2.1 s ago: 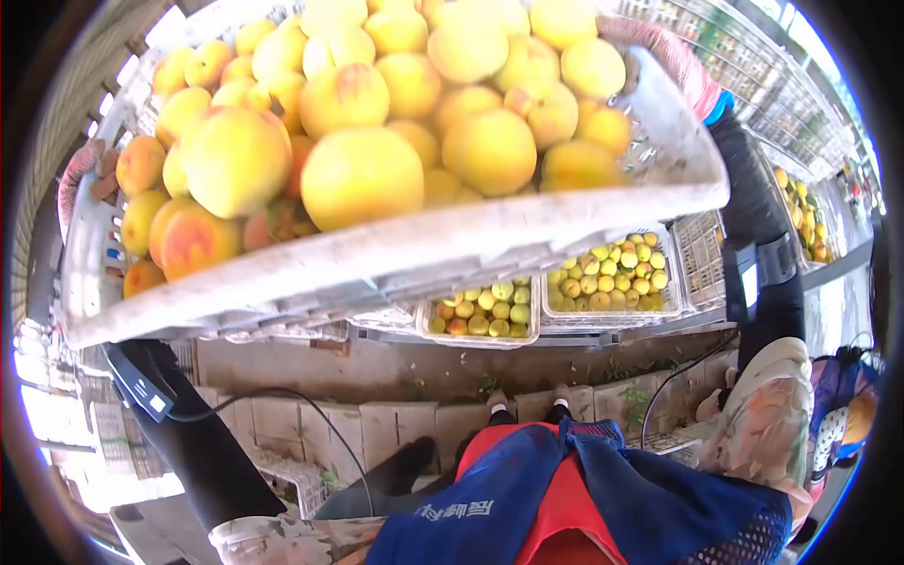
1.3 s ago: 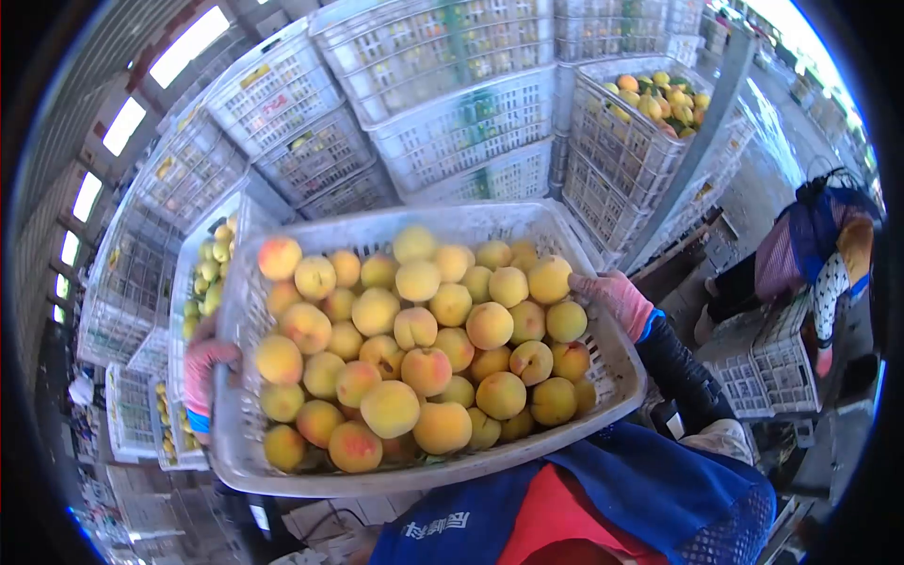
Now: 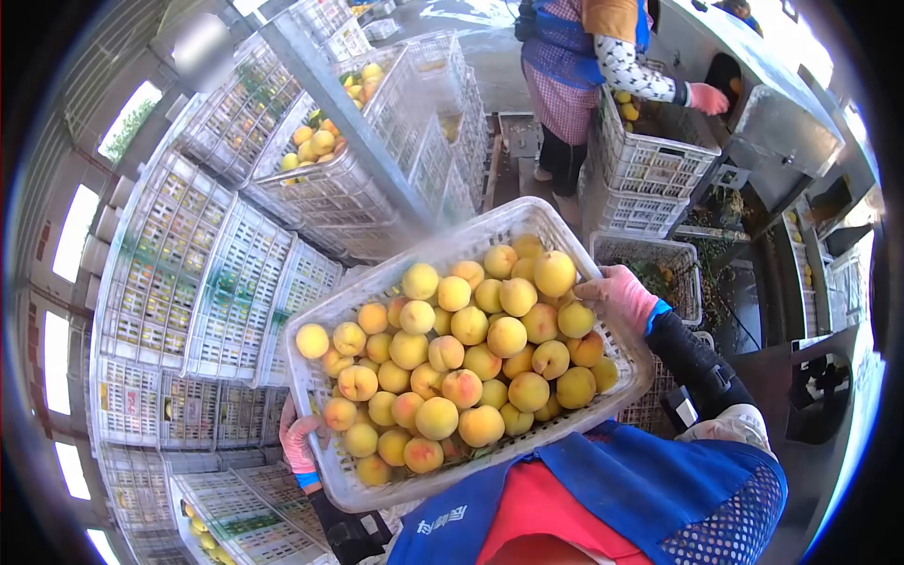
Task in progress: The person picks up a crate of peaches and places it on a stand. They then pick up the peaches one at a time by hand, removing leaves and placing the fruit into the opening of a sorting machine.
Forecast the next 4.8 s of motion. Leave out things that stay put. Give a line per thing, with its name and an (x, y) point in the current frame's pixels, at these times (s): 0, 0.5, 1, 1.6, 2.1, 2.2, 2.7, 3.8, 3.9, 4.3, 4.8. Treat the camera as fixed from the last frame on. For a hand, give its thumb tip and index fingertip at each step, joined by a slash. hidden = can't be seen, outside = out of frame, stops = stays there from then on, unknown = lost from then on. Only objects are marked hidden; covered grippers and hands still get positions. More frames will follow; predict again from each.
white plastic crate of peaches: (463, 356) (555, 315) (583, 371) (628, 451) (643, 449) (637, 443) stops
red-blushed peach: hidden hidden hidden hidden hidden hidden hidden (670, 461) (678, 461) (696, 457) (738, 466)
left hand: (313, 419)/(312, 387) (410, 271)/(421, 240) (511, 236)/(540, 225) (670, 331)/(695, 326) (673, 353)/(693, 334) (672, 373)/(698, 354) (595, 434)/(625, 435) (717, 382)/(705, 423) (714, 372)/(705, 416) (714, 374)/(702, 417) (727, 378)/(710, 421)
right hand: (579, 291)/(579, 288) (688, 333)/(686, 333) (635, 476)/(632, 478) outside (619, 556)/outside (635, 550)/(646, 563) (688, 447)/(701, 471) (662, 450)/(688, 446) (672, 458)/(694, 449) (681, 450)/(717, 455) (727, 453)/(753, 477)

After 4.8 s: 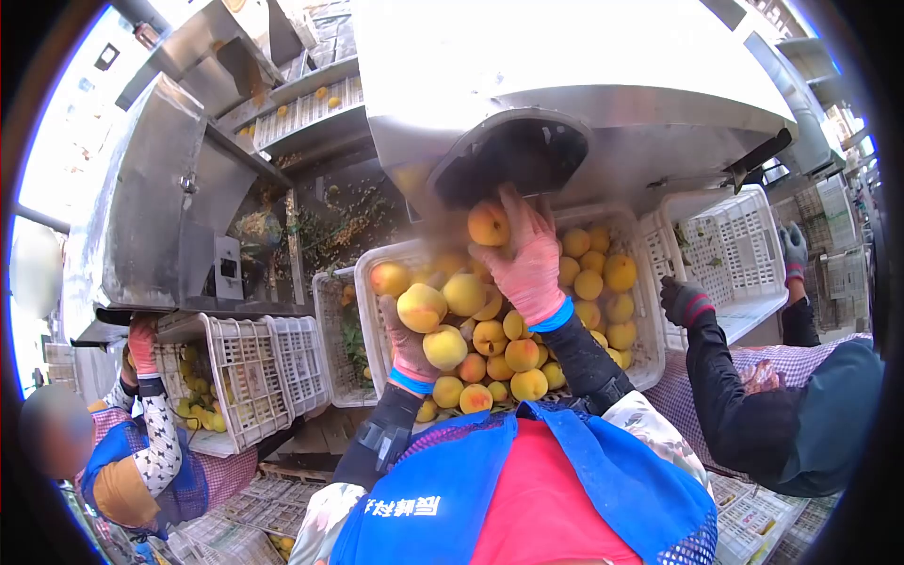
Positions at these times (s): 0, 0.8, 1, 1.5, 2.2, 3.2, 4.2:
yellow peach: (465, 294) (459, 273) (472, 260) (479, 227) hidden hidden hidden
large yellow-orange peach: (421, 307) (415, 297) (424, 301) (430, 272) (449, 280) hidden hidden
pale yellow peach: (445, 347) (438, 339) (443, 342) (452, 315) (459, 332) (454, 274) (472, 177)
left hand: (378, 298)/(443, 275) (358, 293)/(423, 268) (373, 293)/(434, 277) (381, 260)/(444, 245) (402, 256)/(460, 254) (452, 273)/(464, 251) (483, 338)/(477, 305)
right hand: (475, 249)/(501, 187) (466, 297)/(467, 243) (496, 263)/(484, 240) (465, 252)/(501, 190) (446, 317)/(453, 243) (470, 249)/(478, 200) (461, 194)/(493, 157)

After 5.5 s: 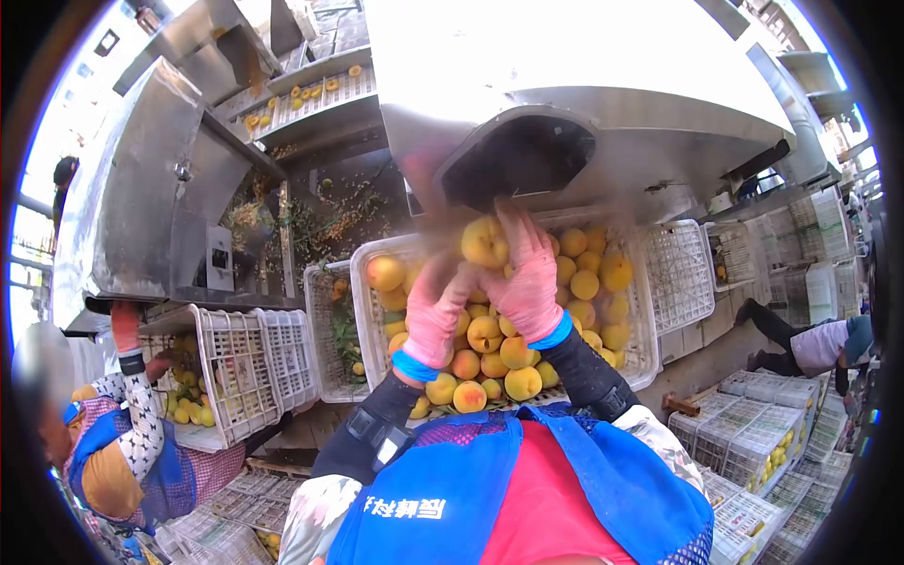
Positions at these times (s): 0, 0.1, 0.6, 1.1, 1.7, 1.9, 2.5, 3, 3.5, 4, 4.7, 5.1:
yellow peach: (484, 243) (486, 211) hidden hidden hidden hidden hidden hidden hidden hidden hidden hidden
yellow peach: hidden hidden (517, 267) (482, 283) hidden hidden hidden hidden hidden hidden hidden hidden
yellow-orange peach: hidden hidden hidden (449, 321) (463, 262) (446, 259) (485, 148) hidden hidden hidden hidden hidden
red-blushed peach: hidden hidden hidden hidden hidden hidden hidden (478, 327) (438, 272) (445, 258) (471, 251) (480, 165)
left hand: (475, 285)/(453, 250) (458, 307)/(442, 269) (435, 318)/(437, 291) (452, 280)/(474, 271) (439, 261)/(460, 238) (425, 248)/(458, 236) (483, 346)/(488, 305) (484, 344)/(474, 305) (443, 288)/(449, 252) (408, 252)/(451, 241) (481, 273)/(450, 229) (457, 317)/(450, 281)
right hand: (472, 265)/(503, 201) (468, 227)/(502, 173) (508, 270)/(516, 241) (478, 315)/(494, 248) (474, 159)/(503, 132) (459, 263)/(480, 187) (465, 166)/(499, 136) (477, 281)/(482, 245) (471, 284)/(508, 223) (465, 172)/(505, 138) (460, 286)/(498, 213) (470, 183)/(494, 145)

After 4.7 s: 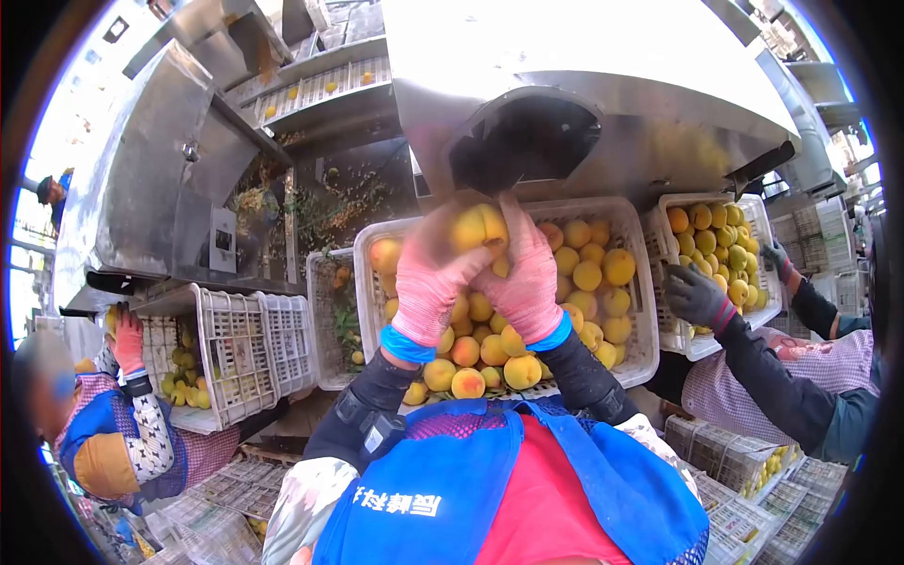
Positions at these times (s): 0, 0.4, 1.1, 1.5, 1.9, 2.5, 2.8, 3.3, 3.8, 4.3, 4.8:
red-blushed peach: (477, 230) (488, 150) hidden hidden hidden hidden hidden hidden hidden hidden hidden
yellow-orange peach: hidden hidden (473, 245) (489, 243) (499, 201) hidden hidden hidden hidden hidden hidden
yellow-orange peach: hidden hidden hidden hidden (465, 250) (452, 228) (482, 221) hidden hidden hidden hidden
yellow peach: hidden hidden hidden hidden hidden hidden hidden hidden (534, 262) (504, 229) hidden
orange-blushed peach: hidden hidden hidden hidden hidden hidden hidden hidden (483, 267) (447, 236) (451, 228)
left hand: (486, 252)/(457, 208) (459, 301)/(454, 265) (454, 293)/(451, 264) (477, 308)/(462, 277) (462, 262)/(462, 232) (439, 234)/(469, 227) (460, 241)/(487, 238) (480, 341)/(490, 299) (462, 264)/(499, 256) (476, 250)/(467, 209) (427, 231)/(441, 202)
right hand: (465, 266)/(505, 194) (478, 167)/(502, 130) (467, 257)/(488, 241) (480, 263)/(501, 220) (486, 222)/(522, 173) (443, 265)/(477, 198) (465, 247)/(507, 194) (510, 176)/(513, 147) (527, 293)/(534, 244) (480, 254)/(521, 187) (468, 159)/(502, 128)

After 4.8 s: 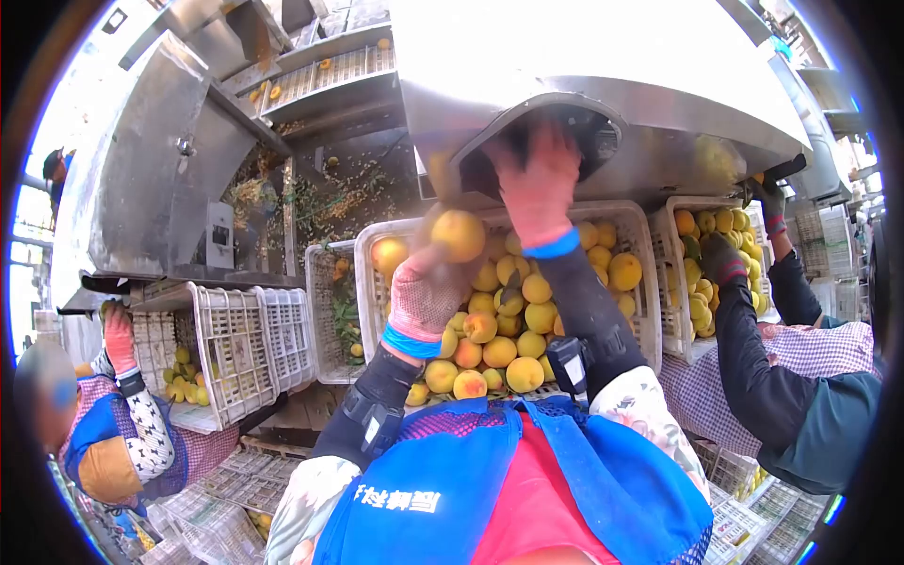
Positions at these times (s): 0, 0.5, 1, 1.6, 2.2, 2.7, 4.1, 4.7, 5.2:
orange-blushed peach: (458, 236) (486, 250) hidden hidden hidden hidden hidden hidden hidden
red-blushed peach: hidden hidden hidden (514, 275) (506, 202) hidden hidden hidden hidden
yellow peach: hidden hidden hidden (473, 281) (449, 252) (458, 237) hidden hidden hidden
left hand: (432, 239)/(447, 207) (463, 224)/(475, 220) (484, 342)/(479, 305) (453, 280)/(485, 266) (430, 256)/(458, 235) (418, 231)/(466, 225) (481, 283)/(474, 255) (440, 237)/(461, 216) (437, 206)/(468, 209)
right hand: (477, 162)/(514, 130) (465, 281)/(504, 203) (487, 139)/(518, 119) (501, 304)/(525, 247) (488, 217)/(528, 168) (454, 258)/(484, 195) (494, 282)/(528, 244) (480, 257)/(527, 195) (458, 228)/(488, 162)

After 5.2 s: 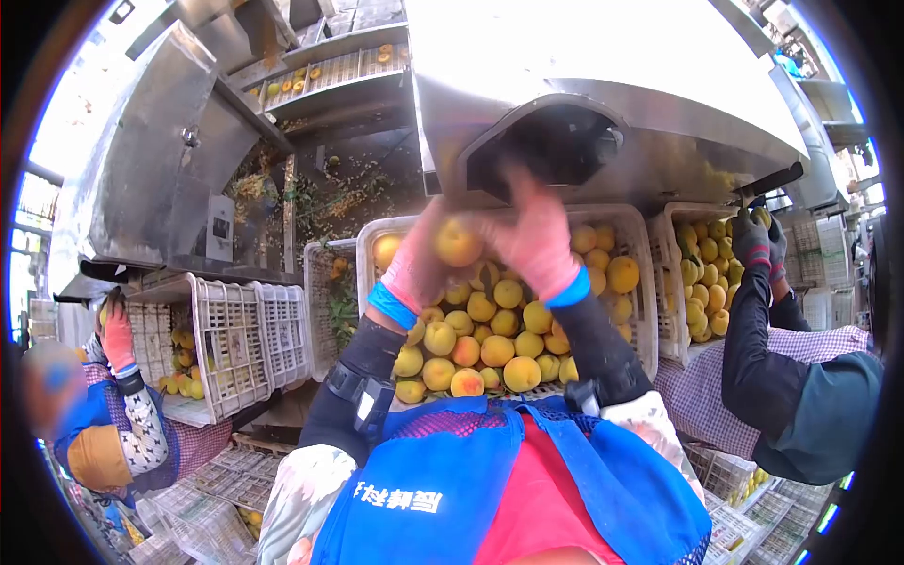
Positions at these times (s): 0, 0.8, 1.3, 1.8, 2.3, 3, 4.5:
yellow peach with red blush: (388, 251) (389, 245) (431, 262) (444, 239) (462, 235) (488, 229) hidden
left hand: (443, 200)/(472, 206) (406, 258)/(403, 231) (428, 276)/(441, 249) (404, 251)/(456, 221) (430, 226)/(463, 221) (461, 210)/(487, 200) (463, 225)/(499, 220)
right hand: (463, 222)/(493, 160) (515, 214)/(540, 179) (510, 270)/(526, 221) (481, 276)/(512, 206) (493, 153)/(522, 122) (466, 262)/(514, 188) (472, 258)/(514, 197)

